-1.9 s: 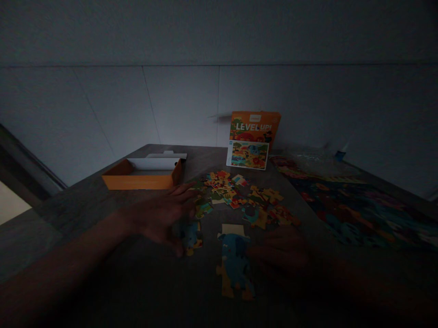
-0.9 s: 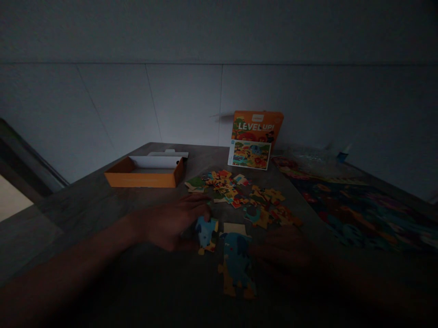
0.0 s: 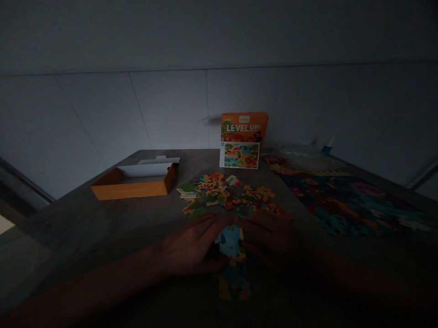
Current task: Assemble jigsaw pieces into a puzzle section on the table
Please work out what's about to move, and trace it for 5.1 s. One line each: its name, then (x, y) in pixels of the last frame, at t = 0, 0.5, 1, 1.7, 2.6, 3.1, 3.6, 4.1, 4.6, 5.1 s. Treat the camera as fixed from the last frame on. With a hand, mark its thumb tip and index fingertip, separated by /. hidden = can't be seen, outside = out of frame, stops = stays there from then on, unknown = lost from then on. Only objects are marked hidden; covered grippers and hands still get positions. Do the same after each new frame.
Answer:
blue elephant-face puzzle piece: (230, 241) (231, 241) (231, 240) (229, 242) (231, 241) (248, 193) stops
left hand: (224, 258)/(235, 219) (223, 257)/(232, 228) (219, 244)/(220, 241) (217, 243)/(217, 243) (217, 240)/(218, 237) (191, 196)/(192, 191) (189, 194)/(186, 187) (186, 194)/(177, 196) (187, 199)/(177, 201) (187, 198)/(181, 201)
right hand: (246, 242)/(235, 225) (247, 236)/(240, 229) (247, 236)/(240, 229) (246, 239)/(236, 227) (244, 237)/(237, 228) (261, 195)/(260, 192) (259, 195)/(260, 192) (272, 204)/(265, 211) (273, 211)/(269, 217) (272, 213)/(267, 220)

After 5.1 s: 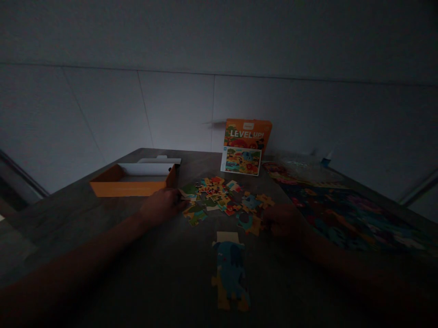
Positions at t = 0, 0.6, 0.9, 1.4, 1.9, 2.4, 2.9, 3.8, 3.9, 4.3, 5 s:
cream, blue and green puzzle piece: (190, 197) (190, 197) (190, 197) (190, 197) (197, 197) (197, 195) (203, 193) (237, 242) (239, 239) (241, 237) (251, 244)
left hand: (187, 201)/(180, 203) (189, 199)/(181, 196) (190, 199)/(182, 197) (190, 199)/(184, 195) (190, 200)/(186, 199) (190, 201)/(183, 202) (189, 195)/(190, 192) (214, 259)/(234, 234) (214, 267)/(236, 243) (213, 277)/(234, 262) (205, 279)/(229, 261)
right hand: (272, 222)/(267, 228) (272, 222)/(266, 229) (272, 223)/(265, 229) (272, 224)/(266, 230) (272, 225)/(265, 232) (274, 225)/(266, 231) (272, 224)/(262, 229) (239, 254)/(234, 225) (239, 253)/(236, 226) (242, 239)/(246, 234) (255, 230)/(264, 246)

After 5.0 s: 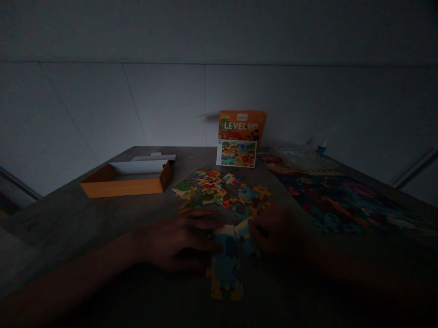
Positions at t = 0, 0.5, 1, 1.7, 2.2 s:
cream, blue and green puzzle piece: (246, 234) (240, 241) (236, 236) (241, 238) (242, 242)
assembled blue elephant puzzle section: (226, 262) (225, 266) (223, 270) stops
left hand: (203, 271)/(225, 252) (199, 276)/(223, 256) (202, 267)/(213, 265) (206, 248)/(207, 248) (206, 246)/(207, 248)
right hand: (251, 221)/(260, 236) (248, 231)/(258, 244) (254, 242)/(245, 235) (251, 259)/(259, 245) (253, 260)/(240, 232)

